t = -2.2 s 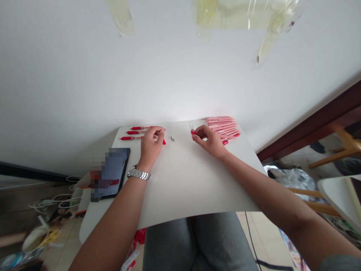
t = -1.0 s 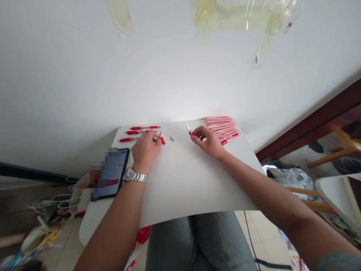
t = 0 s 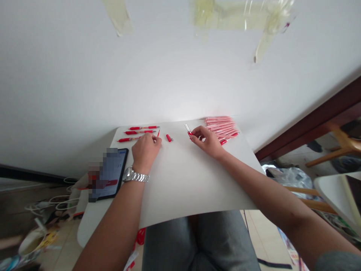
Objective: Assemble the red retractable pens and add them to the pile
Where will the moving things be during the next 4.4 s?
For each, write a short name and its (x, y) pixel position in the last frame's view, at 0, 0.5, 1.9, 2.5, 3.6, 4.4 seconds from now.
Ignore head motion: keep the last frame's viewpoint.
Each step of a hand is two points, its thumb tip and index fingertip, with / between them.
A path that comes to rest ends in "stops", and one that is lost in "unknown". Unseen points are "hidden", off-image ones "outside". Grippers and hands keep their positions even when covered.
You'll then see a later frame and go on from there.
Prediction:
red and clear pen body: (191, 134) (190, 134) (187, 142) stops
red ink refill: (159, 135) (157, 126) (163, 127) (174, 133) (178, 134) (177, 134)
left hand: (157, 139)/(156, 141) (159, 132)/(159, 134) (164, 127)/(162, 129) (175, 133)/(172, 133) (171, 130)/(170, 130) (163, 127)/(165, 129)
right hand: (190, 137)/(193, 136) (190, 138)/(192, 137) (189, 145)/(188, 143) stops

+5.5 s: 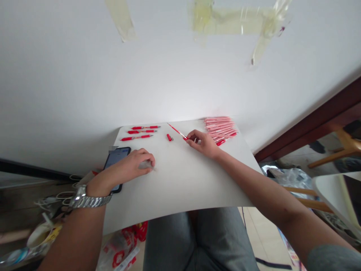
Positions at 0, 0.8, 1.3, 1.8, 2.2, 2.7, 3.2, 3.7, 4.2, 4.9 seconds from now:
clear front pen barrel: (153, 169) (162, 138) (164, 136) (164, 135) (164, 134) (164, 133) (159, 126) (161, 125) (164, 128) (168, 131)
left hand: (153, 170)/(153, 168) (159, 140)/(164, 140) (163, 136)/(166, 135) (165, 137)/(167, 133) (170, 144)/(168, 133) (168, 134)/(164, 129) (161, 127)/(157, 122) (159, 125)/(157, 124) (164, 127)/(161, 125) (167, 129)/(165, 129)

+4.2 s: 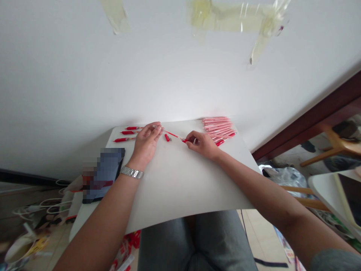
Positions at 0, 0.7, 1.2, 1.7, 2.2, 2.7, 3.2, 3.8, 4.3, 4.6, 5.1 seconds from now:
clear front pen barrel: (161, 129) (166, 131) (169, 133) (173, 134) stops
left hand: (161, 128)/(158, 126) (164, 130)/(162, 130) (168, 131)/(166, 132) (169, 132)/(169, 131) (170, 133)/(170, 132) (170, 132)/(169, 130) stops
right hand: (188, 144)/(187, 142) (187, 143)/(187, 142) (187, 144)/(186, 142) (187, 142)/(186, 141) (187, 137)/(187, 140) (186, 140)/(188, 138) stops

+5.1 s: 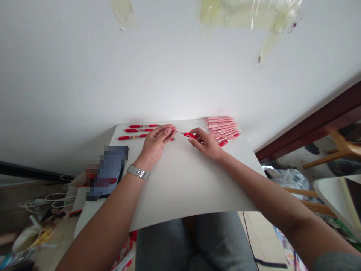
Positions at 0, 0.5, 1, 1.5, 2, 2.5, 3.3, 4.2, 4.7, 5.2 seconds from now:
red rubber pen grip: (171, 138) (171, 138) (171, 138) (171, 138) (171, 138) (171, 138) (167, 135) (164, 127) (166, 128) (169, 129)
left hand: (171, 129)/(171, 128) (172, 131)/(172, 129) (172, 130)/(171, 129) (173, 131)/(171, 131) (177, 133)/(177, 131) (167, 126)/(172, 128) (168, 138)/(170, 134) (166, 129)/(164, 123) stops

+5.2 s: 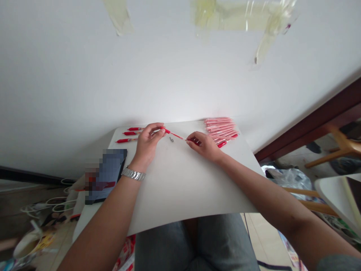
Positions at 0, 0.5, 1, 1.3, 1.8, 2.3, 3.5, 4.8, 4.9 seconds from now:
red rubber pen grip: (167, 131) (168, 131) (175, 137) (175, 136) (177, 132) (177, 132) (175, 135) stops
small metal spring: (170, 138) (170, 138) (170, 138) (170, 138) (170, 138) (170, 138) (163, 131) (166, 130) (166, 130)
left hand: (165, 130)/(163, 126) (166, 130)/(163, 126) (175, 137)/(172, 130) (174, 137)/(171, 129) (165, 135)/(165, 131) (168, 140)/(172, 138) (164, 132)/(165, 128) stops

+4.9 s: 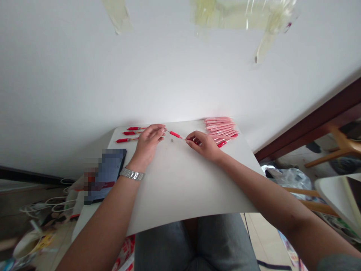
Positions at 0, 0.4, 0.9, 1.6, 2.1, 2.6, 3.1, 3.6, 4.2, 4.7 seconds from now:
silver pen tip cone: (172, 140) (172, 140) (172, 140) (172, 140) (172, 140) (172, 140) (172, 139) (164, 130) (167, 131) (168, 132)
left hand: (166, 130)/(164, 128) (166, 131)/(165, 128) (169, 133)/(165, 128) (170, 135)/(167, 133) (165, 129)/(165, 130) (173, 140)/(173, 136) (172, 140)/(173, 138) (164, 130)/(162, 128) (167, 131)/(164, 129) (169, 133)/(166, 131)

